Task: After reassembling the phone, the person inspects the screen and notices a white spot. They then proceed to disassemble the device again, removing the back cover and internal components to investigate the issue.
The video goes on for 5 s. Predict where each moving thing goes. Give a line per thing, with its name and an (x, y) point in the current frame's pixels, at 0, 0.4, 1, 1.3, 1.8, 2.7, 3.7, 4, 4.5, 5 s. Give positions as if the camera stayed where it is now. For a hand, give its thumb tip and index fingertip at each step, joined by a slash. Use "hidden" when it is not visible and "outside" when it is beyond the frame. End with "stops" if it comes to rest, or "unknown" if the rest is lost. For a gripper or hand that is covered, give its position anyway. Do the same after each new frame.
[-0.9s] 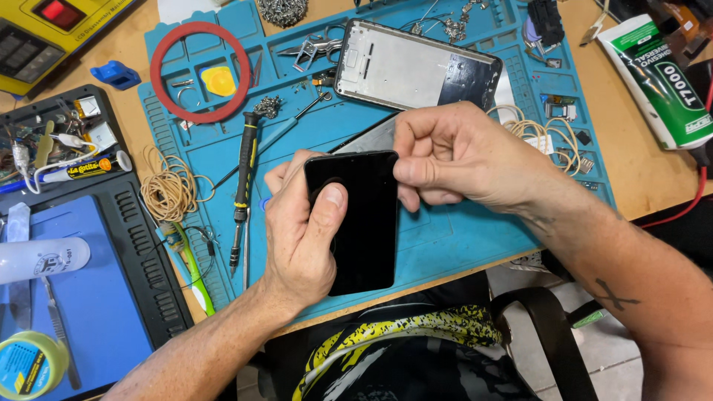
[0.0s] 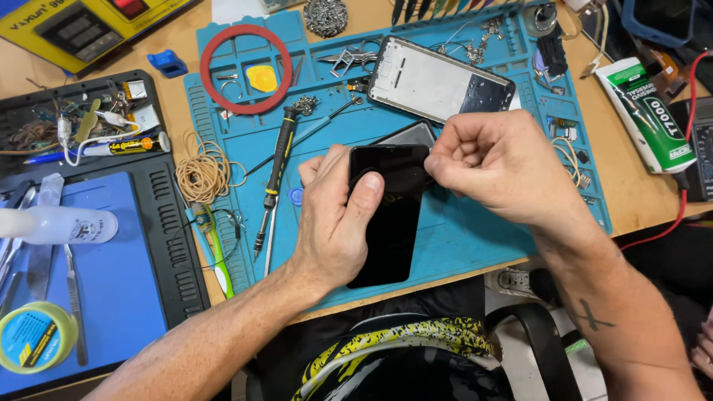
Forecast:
black smartphone: (385, 215) (388, 215) (391, 209) (396, 208) (373, 205) (392, 207) (379, 190) (387, 183) stops
left hand: (375, 181)/(374, 203) (377, 182)/(368, 206) (387, 178)/(386, 178) (396, 175)/(364, 177) (370, 191)/(334, 193) (318, 270)/(310, 271) (367, 270)/(340, 261) (356, 253)/(348, 266) (371, 253)/(345, 256) (351, 245)/(344, 261)
right hand: (431, 168)/(441, 182) (455, 171)/(474, 198) (440, 211)/(451, 180) (434, 225)/(447, 204) (622, 97)/(625, 86) (623, 18)/outside (392, 302)/(402, 158) (397, 300)/(401, 153) (408, 276)/(419, 135) (402, 285)/(416, 138)

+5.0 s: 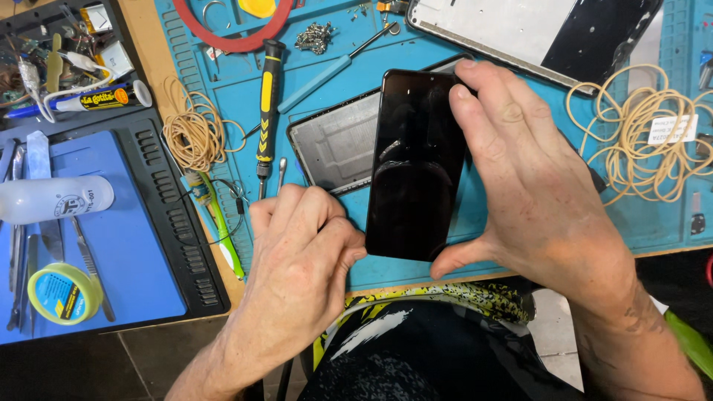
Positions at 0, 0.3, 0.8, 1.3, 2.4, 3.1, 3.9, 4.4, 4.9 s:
left hand: (361, 241)/(354, 256) (355, 244)/(348, 263) (359, 251)/(352, 269) (357, 248)/(348, 272) (363, 244)/(344, 265) (359, 246)/(360, 265) (374, 257)/(368, 269) (365, 258)/(348, 262) (359, 250)/(352, 272)
right hand: (420, 294)/(460, 101) (413, 294)/(456, 104) (406, 288)/(450, 110) (413, 280)/(447, 115) (416, 276)/(449, 119) (411, 272)/(449, 115) (413, 272)/(449, 116) (401, 272)/(453, 119) (414, 267)/(453, 119)

